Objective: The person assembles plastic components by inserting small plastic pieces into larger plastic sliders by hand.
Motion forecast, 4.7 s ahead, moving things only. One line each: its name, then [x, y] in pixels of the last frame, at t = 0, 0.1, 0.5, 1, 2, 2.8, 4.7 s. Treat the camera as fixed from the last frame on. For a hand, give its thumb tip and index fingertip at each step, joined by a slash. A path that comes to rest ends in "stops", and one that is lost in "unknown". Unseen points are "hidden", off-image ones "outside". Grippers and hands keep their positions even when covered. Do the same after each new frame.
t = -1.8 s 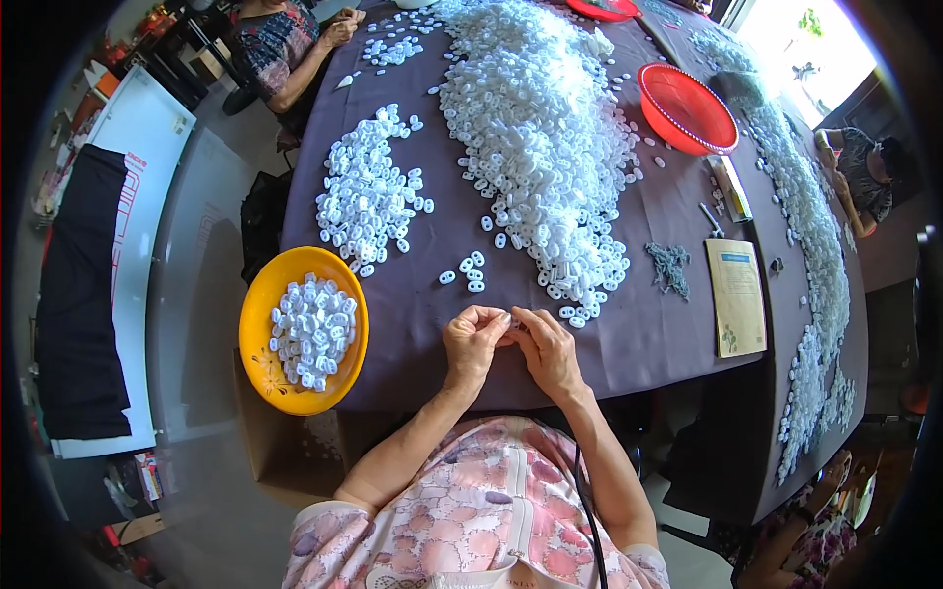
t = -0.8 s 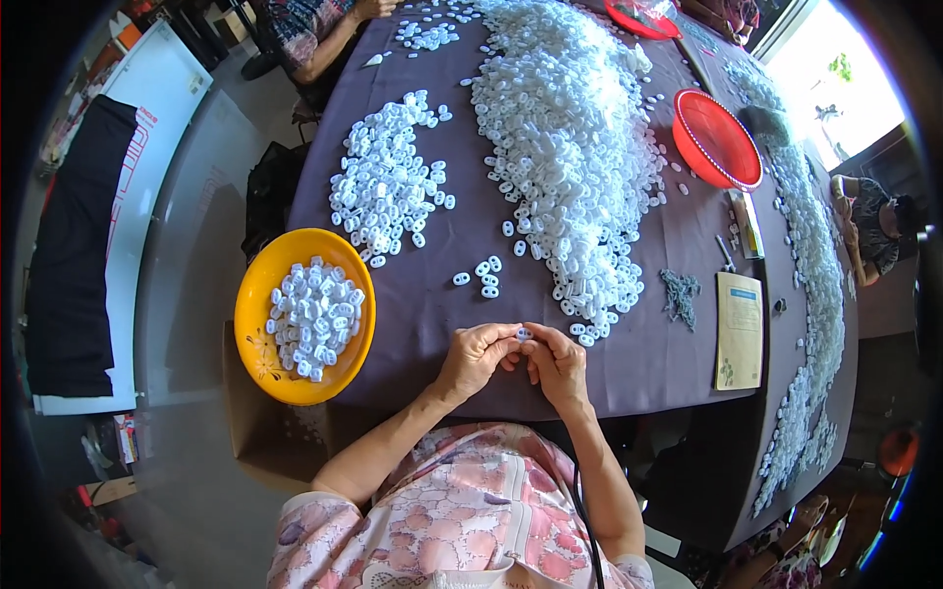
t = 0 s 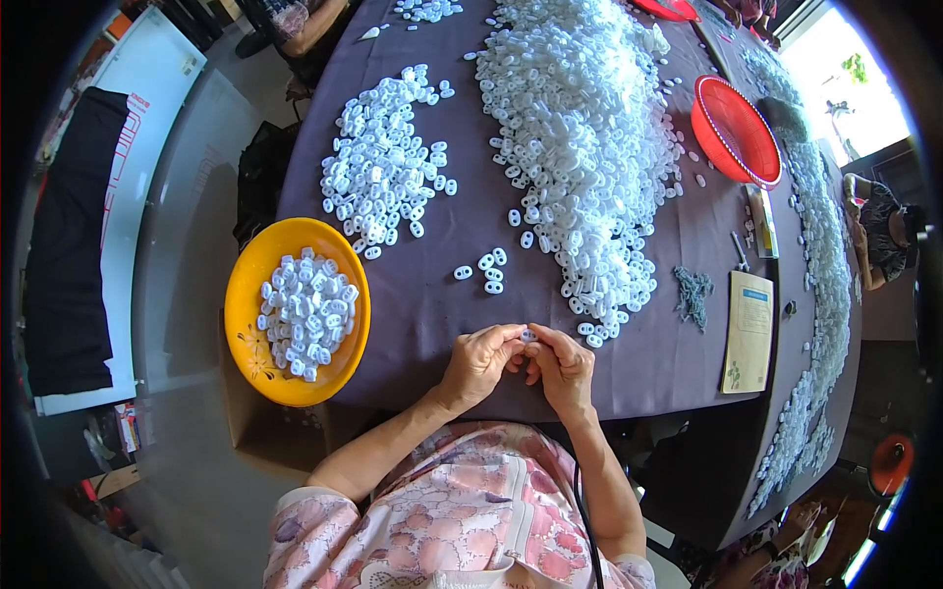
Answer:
white oval two-hole plastic slider: [528, 336] [527, 335] [525, 339] [525, 331] [519, 321] [338, 298] hidden
left hand: [518, 340]/[523, 329] [519, 342]/[522, 330] [520, 342]/[523, 332] [515, 335]/[521, 324] [512, 319]/[515, 311] [334, 304]/[330, 288] [559, 279]/[564, 264]
right hand: [535, 346]/[529, 328] [535, 345]/[529, 329] [535, 348]/[529, 331] [532, 341]/[526, 320] [684, 318]/[683, 314] [682, 328]/[683, 328] [675, 335]/[674, 331]

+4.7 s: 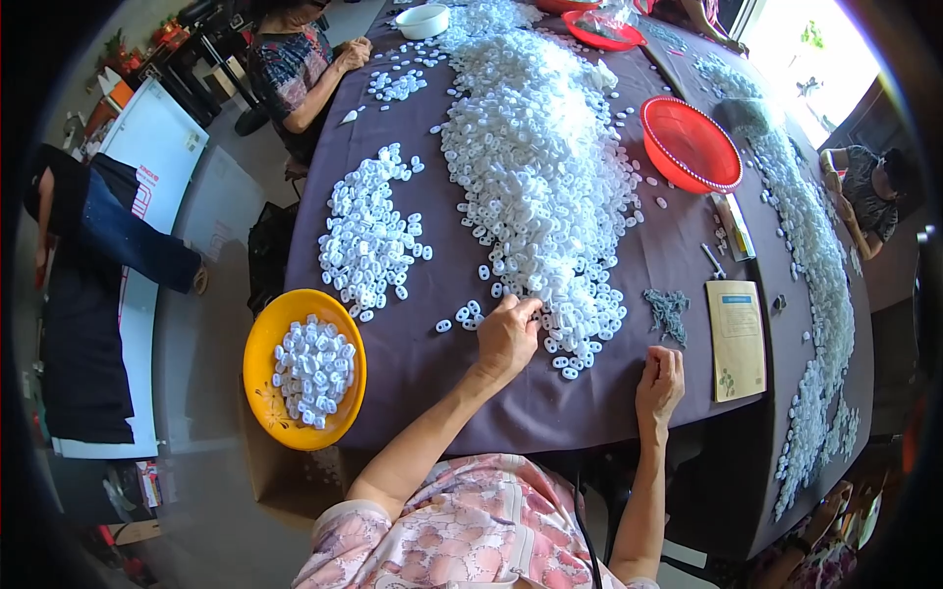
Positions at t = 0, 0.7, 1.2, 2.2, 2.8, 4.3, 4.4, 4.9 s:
small white plastic insert: hidden [523, 328] [520, 371] [514, 376] [512, 375] [505, 367] stops
left hand: [536, 321]/[538, 307] [522, 336]/[525, 325] [517, 370]/[521, 367] [515, 373]/[516, 370] [513, 374]/[515, 372] [501, 365]/[504, 361] stops
right hand: [657, 355]/[655, 352] [641, 363]/[640, 361] [526, 380]/[526, 374] [523, 381]/[526, 376] [520, 381]/[525, 368] [530, 367]/[530, 358] [527, 369]/[526, 361] [523, 372]/[520, 358]

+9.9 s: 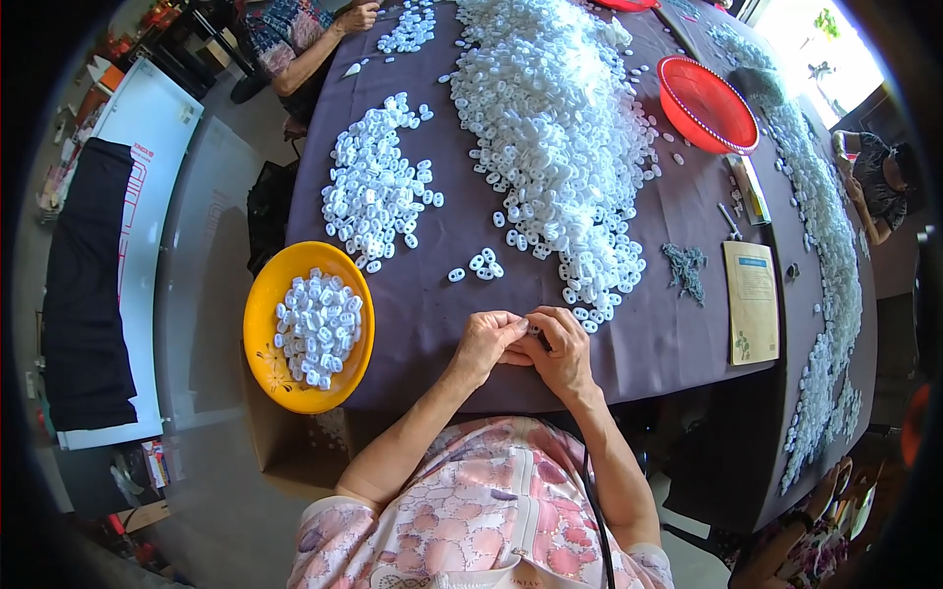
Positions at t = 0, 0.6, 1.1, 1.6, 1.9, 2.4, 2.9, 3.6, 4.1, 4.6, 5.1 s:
left hand: [525, 318]/[531, 330] [523, 322]/[530, 332] [523, 320]/[530, 331] [522, 317]/[528, 327] [524, 319]/[531, 327] [524, 323]/[530, 331] [522, 322]/[528, 330] [524, 326]/[532, 333] [524, 335]/[528, 343] [525, 349]/[531, 329] [522, 348]/[528, 332]

